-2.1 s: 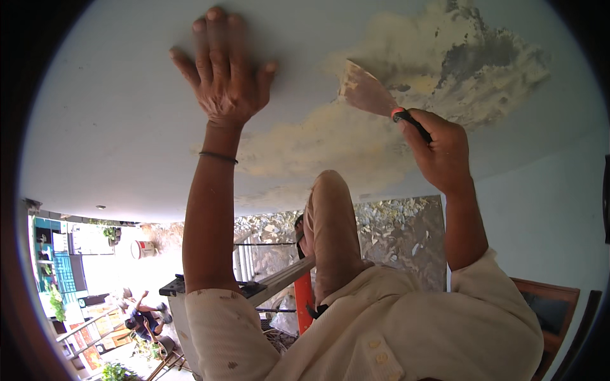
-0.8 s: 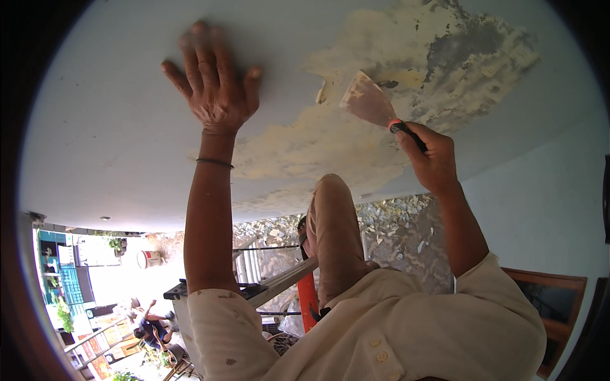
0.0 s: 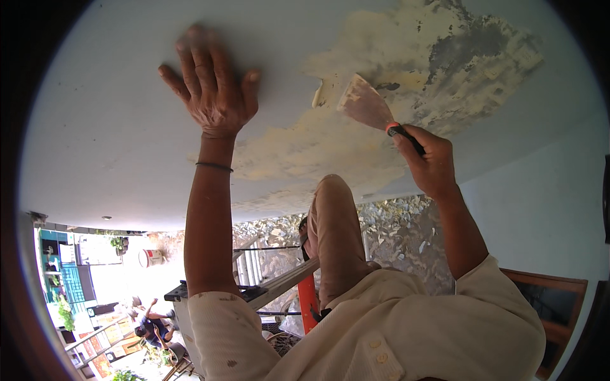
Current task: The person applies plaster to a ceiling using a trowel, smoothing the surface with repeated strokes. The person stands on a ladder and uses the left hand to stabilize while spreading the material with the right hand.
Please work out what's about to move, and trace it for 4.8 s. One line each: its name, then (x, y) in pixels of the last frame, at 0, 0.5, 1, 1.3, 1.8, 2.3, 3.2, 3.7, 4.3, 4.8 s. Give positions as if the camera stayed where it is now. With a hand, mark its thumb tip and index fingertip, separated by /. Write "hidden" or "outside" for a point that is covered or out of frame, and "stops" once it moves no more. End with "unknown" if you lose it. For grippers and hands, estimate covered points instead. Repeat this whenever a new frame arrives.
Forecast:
metal putty knife with black and orange handle: (377, 113) (355, 106) (361, 104) (351, 103) (375, 99) (351, 112) (355, 100) (351, 104) (363, 104) (383, 129)
right hand: (390, 134)/(388, 124) (380, 122)/(380, 116) (387, 118)/(385, 110) (383, 112)/(384, 107) (397, 114)/(395, 106) (366, 128)/(363, 117) (380, 112)/(381, 105) (373, 118)/(372, 109) (408, 116)/(416, 102) (452, 118)/(461, 101)

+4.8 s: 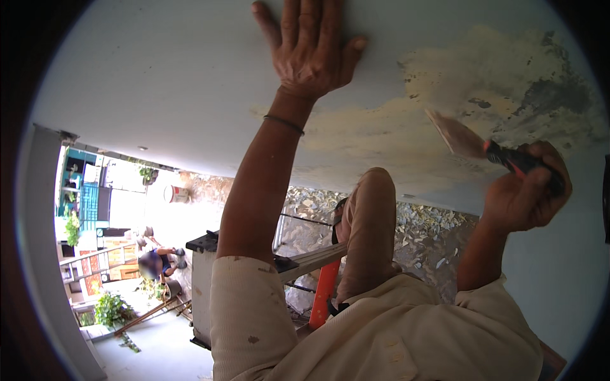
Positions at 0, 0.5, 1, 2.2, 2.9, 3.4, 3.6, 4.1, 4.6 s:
metal putty knife with black and orange handle: (475, 146) (472, 145) (472, 91) (445, 169) (466, 231) (419, 192) (436, 148) (435, 141) (427, 126)
left hand: (359, 31)/outside (322, 10)/outside (324, 15)/outside (322, 17)/outside (323, 11)/outside (317, 15)/outside (319, 14)/outside (328, 14)/outside (327, 12)/outside
right hand: (540, 163)/(550, 149) (546, 177)/(526, 148) (578, 179)/(539, 144) (426, 166)/(426, 166) (485, 228)/(482, 230) (427, 221)/(428, 206) (439, 182)/(442, 165) (441, 164)/(440, 152) (437, 153)/(435, 140)

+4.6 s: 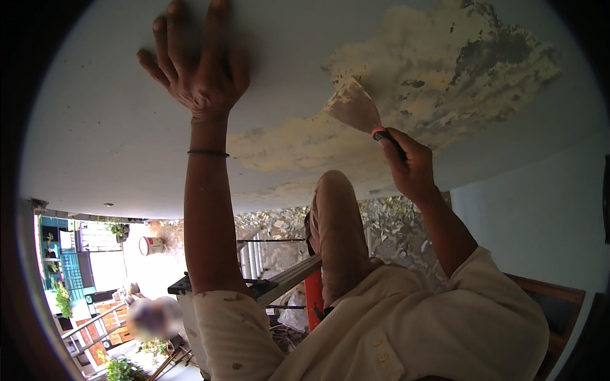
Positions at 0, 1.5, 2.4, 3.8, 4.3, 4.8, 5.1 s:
metal putty knife with black and orange handle: (367, 119) (365, 115) (381, 109) (379, 125) (334, 121) (353, 135) (348, 137)
right hand: (383, 141)/(379, 130) (387, 134)/(382, 122) (399, 127)/(395, 114) (390, 144)/(387, 133) (359, 141)/(357, 132) (365, 158)/(363, 149) (359, 160)/(356, 152)

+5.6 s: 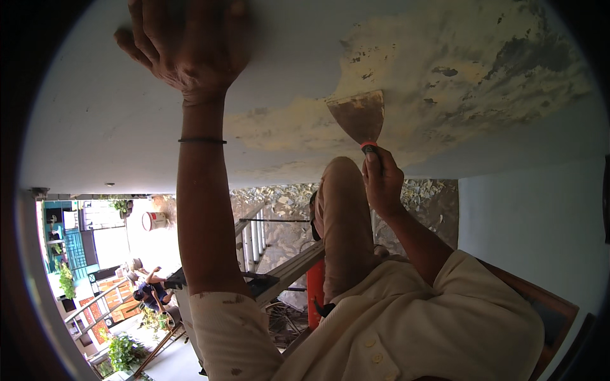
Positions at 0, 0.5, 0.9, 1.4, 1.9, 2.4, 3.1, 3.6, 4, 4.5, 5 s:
metal putty knife with black and orange handle: (364, 130) (355, 127) (339, 114) (342, 132) (347, 137) (334, 128) (328, 128) (322, 132) (326, 130) (344, 134) (351, 123)
right hand: (368, 155)/(362, 150) (360, 151)/(355, 150) (351, 139)/(344, 138) (350, 154)/(346, 154) (348, 154)/(343, 159) (341, 150)/(335, 155) (331, 150)/(328, 158) (319, 159)/(322, 163) (326, 153)/(324, 162) (348, 151)/(350, 157) (354, 142)/(356, 147)

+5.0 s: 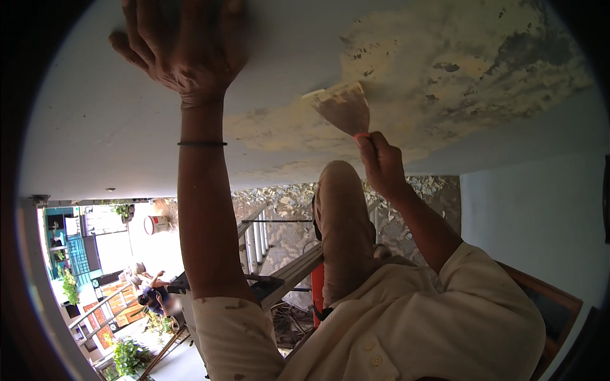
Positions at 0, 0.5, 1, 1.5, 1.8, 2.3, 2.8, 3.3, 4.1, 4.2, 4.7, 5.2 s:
metal putty knife with black and orange handle: (353, 120) (351, 113) (363, 114) (342, 117) (348, 131) (320, 123) (335, 124) (363, 124) (380, 114) (358, 97) (354, 91) (363, 97)
right hand: (356, 139)/(358, 145) (360, 132)/(363, 138) (375, 138)/(377, 139) (360, 146)/(356, 138) (350, 154)/(348, 158) (325, 145)/(322, 154) (341, 146)/(339, 156) (371, 143)/(373, 152) (379, 133)/(382, 140) (370, 124)/(374, 130) (371, 116)/(375, 128) (377, 123)/(380, 135)

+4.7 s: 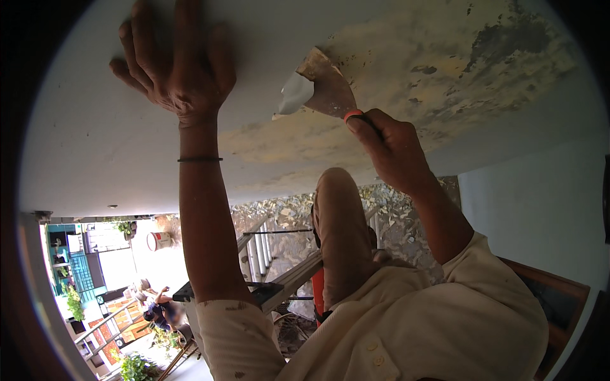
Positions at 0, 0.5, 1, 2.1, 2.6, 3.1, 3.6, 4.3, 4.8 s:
metal putty knife with black and orange handle: (340, 101) (349, 106) (364, 114) (344, 107) (332, 102) (332, 111) (326, 128) (317, 136) (318, 137)
left hand: (208, 29)/outside (210, 27)/outside (227, 22)/outside (222, 24)/outside (215, 26)/outside (198, 26)/(155, 6) (150, 36)/(114, 33) (134, 43)/(100, 37) (136, 42)/(102, 36)
right hand: (358, 124)/(363, 135) (364, 130)/(369, 142) (373, 133)/(375, 146) (360, 133)/(358, 132) (356, 132)/(352, 121) (352, 133)/(350, 127) (342, 144)/(340, 134) (333, 153)/(332, 145) (331, 159)/(331, 152)

